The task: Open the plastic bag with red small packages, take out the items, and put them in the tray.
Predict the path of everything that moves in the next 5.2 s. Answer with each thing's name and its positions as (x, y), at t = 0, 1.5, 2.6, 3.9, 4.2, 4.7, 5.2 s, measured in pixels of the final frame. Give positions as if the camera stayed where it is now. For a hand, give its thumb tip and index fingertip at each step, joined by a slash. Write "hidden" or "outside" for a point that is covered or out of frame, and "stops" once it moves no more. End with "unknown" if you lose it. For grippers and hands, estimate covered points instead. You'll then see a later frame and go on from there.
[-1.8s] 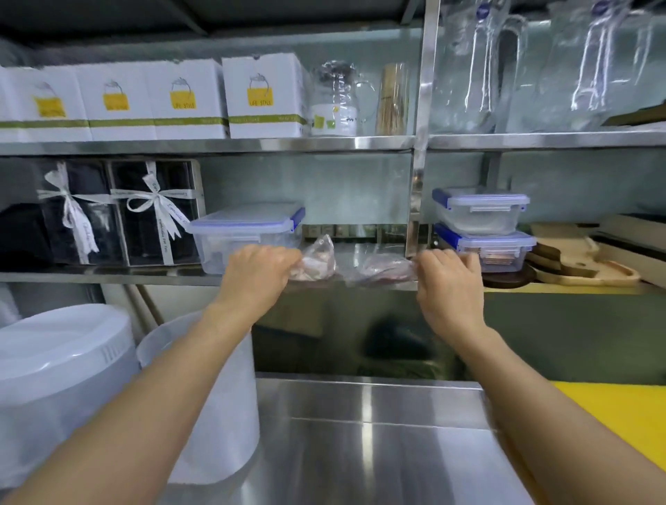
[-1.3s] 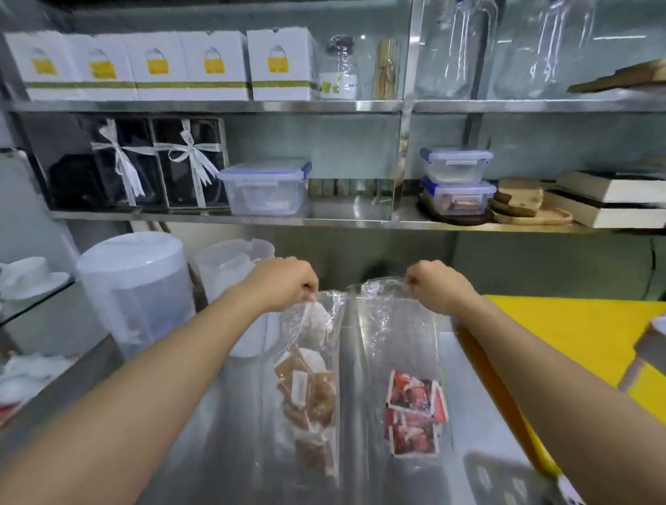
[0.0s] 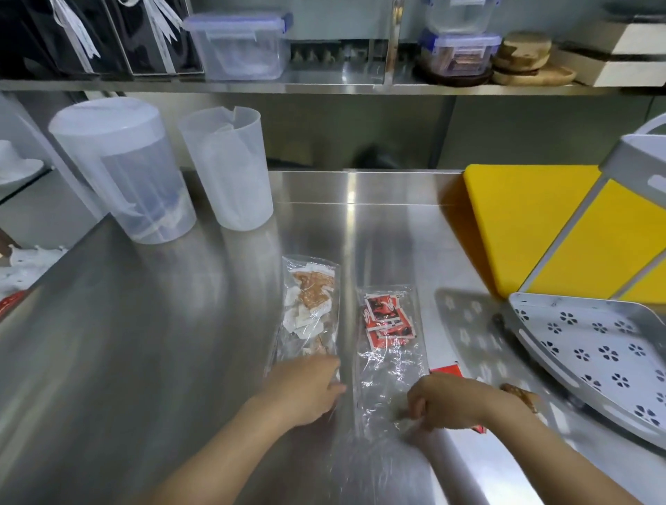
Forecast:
clear plastic bag for red packets: (389, 359) (368, 347) (364, 359) (384, 261) (359, 286) (427, 224) outside
clear plastic bag for brown packets: (308, 325) (294, 305) stops
bunch of red packets: (387, 321) (406, 307) (421, 305) (452, 306) (418, 329) (451, 281) outside
bunch of brown and white packets: (310, 307) (343, 297) stops
left hand: (344, 375)/(337, 366) (303, 342)/(310, 336) (341, 351)/(330, 324) (392, 192)/(392, 195) (372, 223)/(375, 232) (459, 127)/(440, 135) outside
right hand: (422, 416)/(412, 414) (440, 353)/(441, 355) (451, 365)/(441, 363) (490, 237)/(491, 241) (467, 267)/(466, 273) (529, 188)/(533, 195) outside

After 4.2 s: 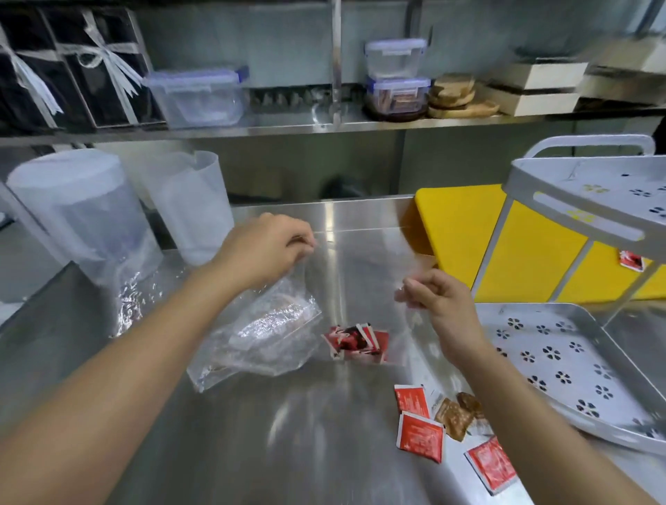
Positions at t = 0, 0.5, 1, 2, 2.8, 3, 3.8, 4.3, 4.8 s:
clear plastic bag for red packets: (302, 307) (351, 245) outside outside outside outside outside outside outside
bunch of red packets: (357, 343) (377, 294) (580, 83) outside outside outside outside outside outside
left hand: (309, 249)/(313, 256) (367, 161)/(354, 168) outside outside outside outside outside (617, 135)/(611, 141) (607, 65)/(613, 66)
right hand: (401, 281)/(399, 286) (434, 208)/(434, 214) outside outside outside outside outside outside outside

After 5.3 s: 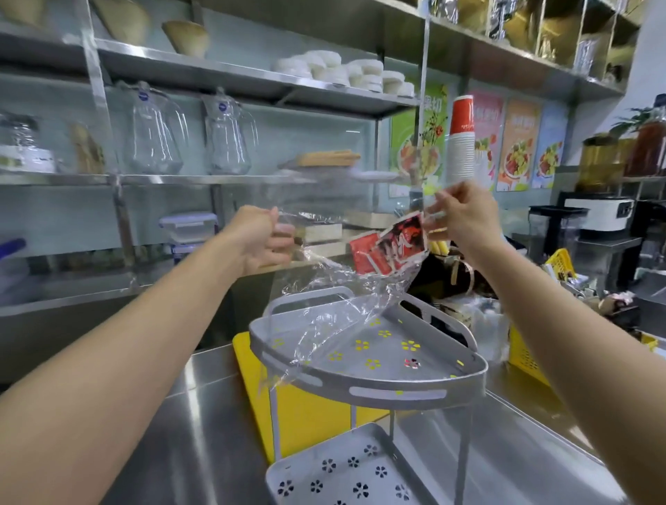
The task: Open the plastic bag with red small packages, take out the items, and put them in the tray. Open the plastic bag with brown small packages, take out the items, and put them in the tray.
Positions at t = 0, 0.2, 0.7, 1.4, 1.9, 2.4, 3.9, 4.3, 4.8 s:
clear plastic bag for red packets: (343, 266) (342, 270) (335, 304) (354, 245) (353, 247) (347, 212) outside outside outside
bunch of red packets: (389, 247) (388, 267) (374, 338) (377, 283) (358, 350) (367, 354) hidden hidden hidden
left hand: (279, 214)/(287, 219) (272, 213)/(280, 222) (287, 272)/(280, 273) (272, 203)/(281, 210) (286, 245)/(279, 240) (268, 215)/(264, 219) outside outside outside
right hand: (440, 193)/(435, 196) (437, 182)/(436, 189) (414, 302)/(418, 295) (439, 215)/(439, 216) (431, 243)/(431, 246) (443, 191)/(436, 202) outside outside outside

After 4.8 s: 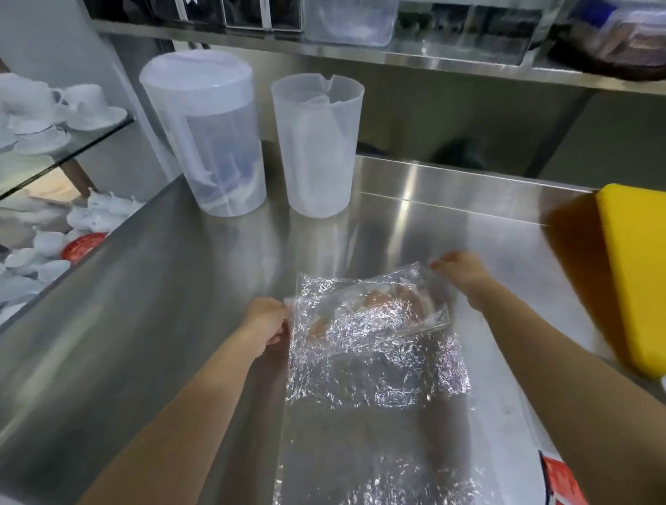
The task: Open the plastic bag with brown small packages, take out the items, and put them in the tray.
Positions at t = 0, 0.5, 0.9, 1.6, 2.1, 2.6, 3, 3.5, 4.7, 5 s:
clear plastic bag for brown packets: (366, 314) (360, 305) (362, 266) (399, 341) (452, 304) (406, 355) (409, 347) (414, 345) (458, 329) (509, 299)
bunch of brown and white packets: (369, 312) (365, 302) (375, 256) (410, 333) (447, 314) (440, 350) (446, 343) (495, 340) (538, 351) (572, 346)
left hand: (288, 312)/(291, 316) (307, 284)/(306, 276) (327, 262)/(321, 257) (358, 321)/(351, 317) (442, 313)/(430, 317) (347, 339)/(351, 348) (402, 372)/(410, 342) (395, 359)/(390, 350) (464, 322)/(457, 323) (492, 216)/(502, 222)
right hand: (427, 266)/(432, 271) (413, 268)/(408, 269) (410, 226)/(411, 224) (447, 297)/(453, 297) (431, 284)/(424, 294) (474, 357)/(473, 353) (408, 359)/(450, 326) (510, 373)/(505, 368) (551, 355)/(532, 343) (634, 301)/(624, 293)

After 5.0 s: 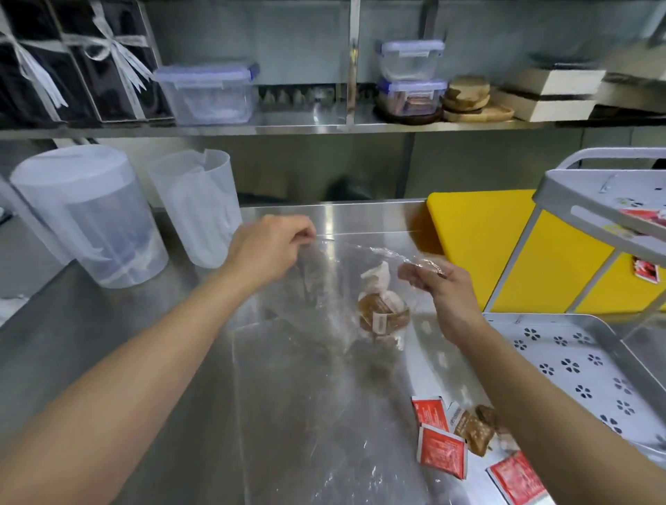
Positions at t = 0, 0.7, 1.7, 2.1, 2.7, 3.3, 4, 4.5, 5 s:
clear plastic bag for brown packets: (343, 286) (373, 245) outside outside (592, 348) (567, 357) (580, 347) (582, 356) (574, 349)
bunch of brown and white packets: (382, 305) (394, 301) (657, 188) outside (624, 395) (626, 392) outside (655, 381) (633, 400)
left hand: (305, 232)/(315, 234) (334, 172)/(348, 180) outside unknown
right hand: (412, 266)/(403, 262) (457, 218)/(451, 234) outside outside (627, 333)/(617, 328) (623, 370)/(633, 369) outside outside outside/(655, 440)

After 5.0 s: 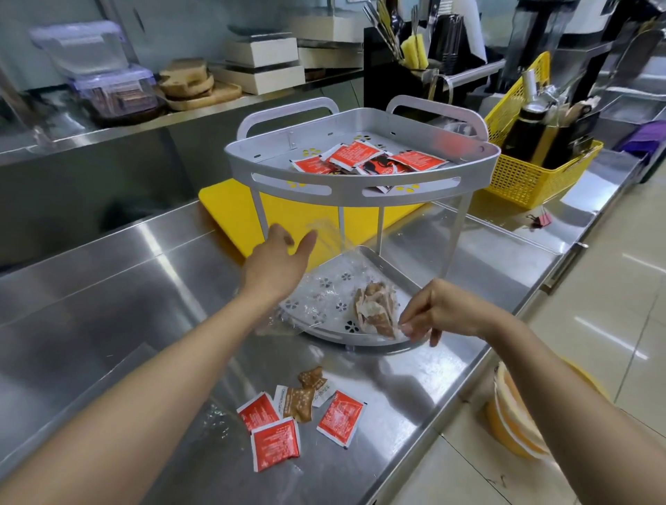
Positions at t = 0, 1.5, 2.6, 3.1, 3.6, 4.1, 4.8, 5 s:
clear plastic bag for brown packets: (328, 292) (331, 293) (335, 330) (320, 361) (321, 347) (326, 352) (165, 459) outside
bunch of brown and white packets: (376, 308) (383, 255) (334, 300) (336, 309) stops
left hand: (312, 229)/(291, 239) (273, 252)/(259, 244) (267, 357)/(289, 328) (272, 313)/(272, 313) (255, 281)/(258, 285) (249, 347)/(256, 339) (31, 440)/(7, 441) outside
right hand: (404, 328)/(398, 329) (414, 245)/(419, 240) (406, 298)/(396, 317) (377, 348)/(367, 375) (383, 287)/(383, 288) (392, 318)/(376, 340) (236, 359)/(238, 365) (195, 400)/(202, 404)

